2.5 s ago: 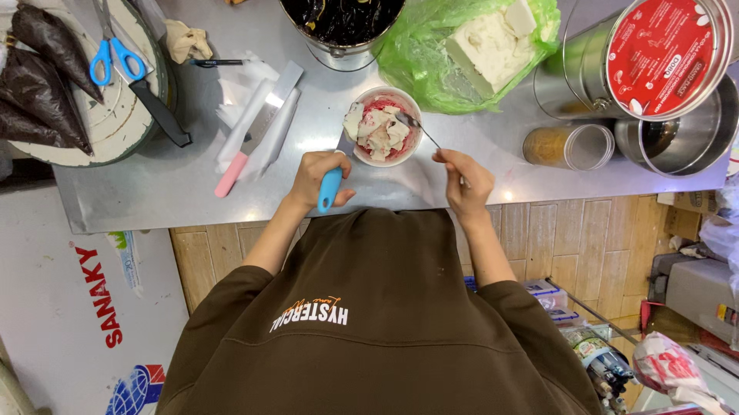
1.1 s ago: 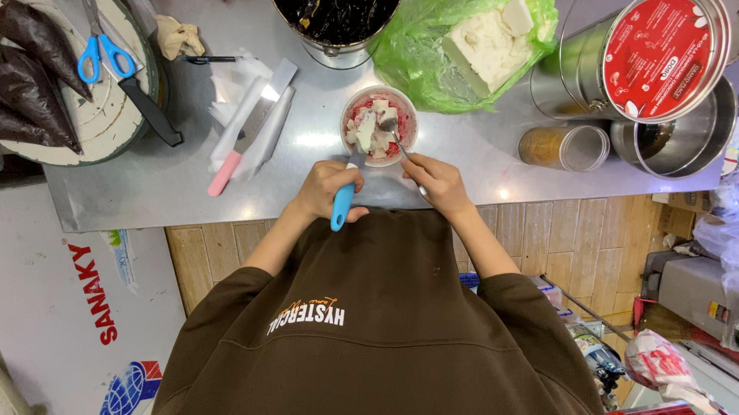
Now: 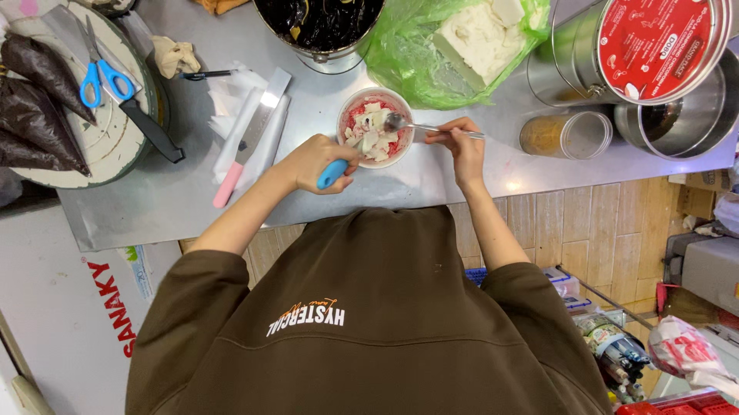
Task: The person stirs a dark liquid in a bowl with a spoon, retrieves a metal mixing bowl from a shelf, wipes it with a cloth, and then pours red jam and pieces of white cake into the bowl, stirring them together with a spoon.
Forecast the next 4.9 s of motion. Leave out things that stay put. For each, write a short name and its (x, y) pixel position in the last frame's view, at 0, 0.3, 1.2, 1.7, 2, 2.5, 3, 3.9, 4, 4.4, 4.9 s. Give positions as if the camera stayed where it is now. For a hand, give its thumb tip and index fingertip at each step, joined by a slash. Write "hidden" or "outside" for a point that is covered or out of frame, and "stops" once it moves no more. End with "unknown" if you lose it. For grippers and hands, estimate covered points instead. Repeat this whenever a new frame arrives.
white plastic bowl of red and white mixture: (375, 127) (375, 127) (375, 127) (375, 127) (366, 132) (365, 128) (353, 136) (386, 101) (387, 101) (394, 105) (394, 105)
blue-handled spatula: (349, 159) (337, 165) (366, 176) (378, 164) (373, 167) (371, 163) (362, 161) (351, 166) (353, 164) (359, 164) (339, 163)
metal spoon: (434, 129) (449, 139) (426, 134) (422, 131) (420, 121) (411, 130) (396, 135) (415, 118) (415, 117) (418, 128) (430, 129)
left hand: (345, 183)/(345, 173) (337, 191)/(334, 179) (366, 212)/(359, 193) (390, 194)/(379, 181) (386, 194)/(374, 184) (386, 192)/(373, 179) (380, 189)/(367, 178) (369, 193)/(356, 181) (371, 194)/(357, 180) (376, 193)/(362, 181) (360, 196)/(345, 179)
right hand: (455, 130)/(444, 130) (475, 142)/(466, 141) (437, 140)/(431, 138) (429, 136)/(421, 127) (434, 123)/(423, 114) (415, 137)/(410, 125) (399, 147)/(398, 138) (415, 125)/(415, 114) (411, 125)/(412, 113) (422, 142)/(421, 136) (435, 142)/(433, 136)

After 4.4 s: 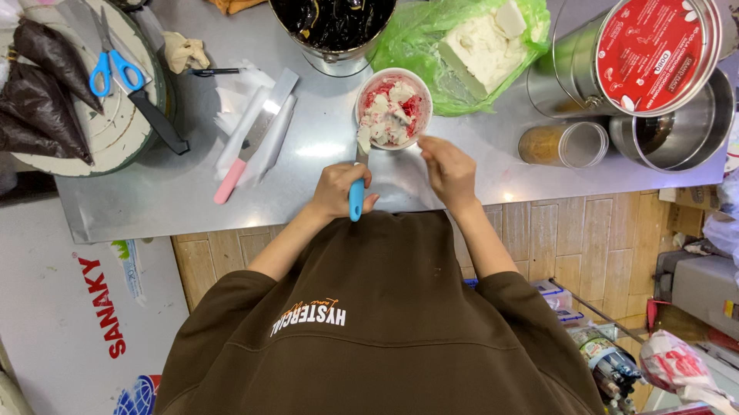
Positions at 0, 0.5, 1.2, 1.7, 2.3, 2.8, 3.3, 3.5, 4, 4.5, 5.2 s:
blue-handled spatula: (360, 168) (342, 168) (358, 169) (366, 157) (374, 164) (339, 162) (350, 153) (364, 161) (370, 155) (343, 141) (386, 148)
metal spoon: (419, 134) (431, 135) (428, 143) (397, 164) (447, 129) (452, 128) (456, 142) (437, 150) (435, 146) (430, 138) (429, 156)
left hand: (377, 198)/(364, 185) (361, 200)/(347, 183) (369, 196)/(360, 184) (380, 179)/(370, 170) (380, 193)/(374, 179) (345, 187)/(340, 175) (358, 188)/(360, 167) (376, 223)/(380, 179) (373, 197)/(377, 180) (358, 175)/(353, 169) (377, 165)/(375, 151)
right hand: (423, 148)/(422, 142) (435, 148)/(434, 142) (442, 149)/(438, 148) (400, 184)/(401, 177) (471, 141)/(459, 136) (462, 129)/(461, 122) (485, 154)/(467, 146) (447, 169)/(445, 157) (444, 161)/(442, 157) (437, 155)/(436, 152) (437, 168)/(440, 167)

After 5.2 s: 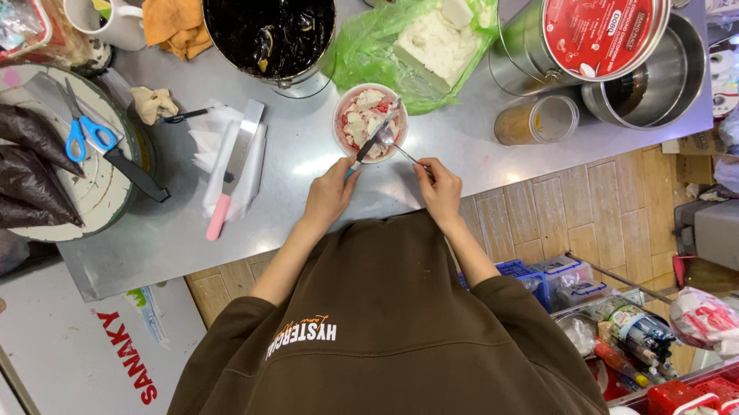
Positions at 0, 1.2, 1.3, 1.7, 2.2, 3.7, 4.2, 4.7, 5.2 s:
white plastic bowl of red and white mixture: (369, 122) (369, 122) (369, 122) (369, 122) (369, 122) (373, 117) (376, 112) (379, 115) (347, 131)
blue-handled spatula: (363, 154) (351, 138) (351, 139) (346, 138) (345, 139) (418, 139) (431, 144) (454, 154) (394, 152)
metal spoon: (406, 154) (428, 113) (432, 115) (441, 146) (454, 150) (475, 137) stops
left hand: (357, 173)/(351, 159) (354, 162)/(343, 153) (353, 163)/(343, 153) (350, 160)/(341, 152) (349, 160)/(341, 153) (380, 161)/(361, 136) (373, 149)/(361, 130) (371, 151)/(361, 131) (317, 155)/(334, 145)
right hand: (417, 165)/(421, 163) (434, 123)/(434, 122) (437, 127)/(437, 127) (446, 157)/(448, 154) (456, 163)/(461, 164) (443, 145)/(438, 163) (457, 147)/(455, 165) (485, 160)/(481, 176) (418, 182)/(410, 160)

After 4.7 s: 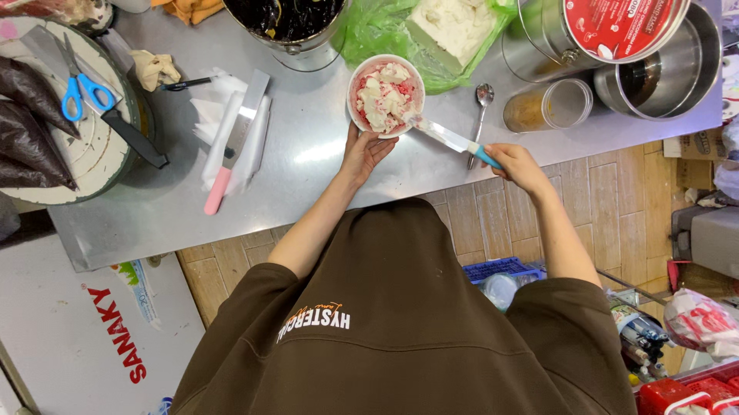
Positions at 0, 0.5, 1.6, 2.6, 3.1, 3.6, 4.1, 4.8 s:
white plastic bowl of red and white mixture: (386, 96) (352, 110) (350, 108) (371, 108) (371, 108) (371, 108) (371, 108) (348, 107)
blue-handled spatula: (458, 142) (396, 134) (441, 107) (455, 172) (469, 164) (389, 195) (313, 141) (296, 145)
left hand: (375, 133)/(366, 112) (320, 133)/(337, 126) (320, 132)/(346, 130) (310, 141)/(333, 134) (305, 227)/(318, 211) (307, 256)/(316, 241) (247, 239)/(258, 229) (261, 203)/(273, 198)
right hand: (489, 148)/(485, 166) (421, 166)/(414, 143) (452, 121)/(448, 100) (452, 192)/(456, 185) (488, 173)/(483, 155) (408, 199)/(405, 180) (328, 161)/(336, 138) (363, 138)/(382, 118)

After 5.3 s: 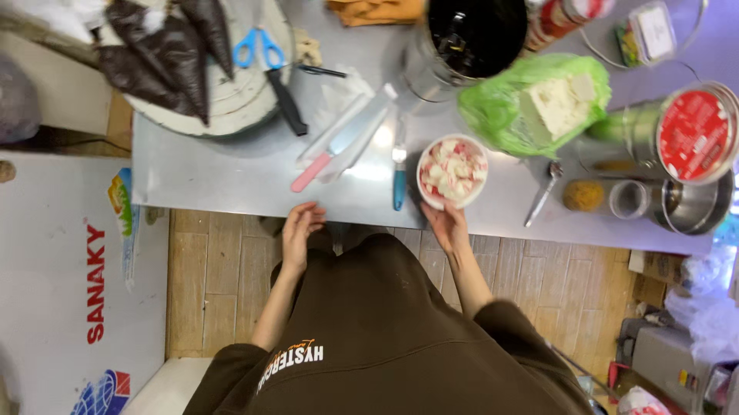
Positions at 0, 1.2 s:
white plastic bowl of red and white mixture: (451, 172) (75, 224)
left hand: (308, 214)/(316, 206) (60, 319)/(43, 265)
right hand: (446, 204)/(448, 183) (166, 193)/(125, 182)

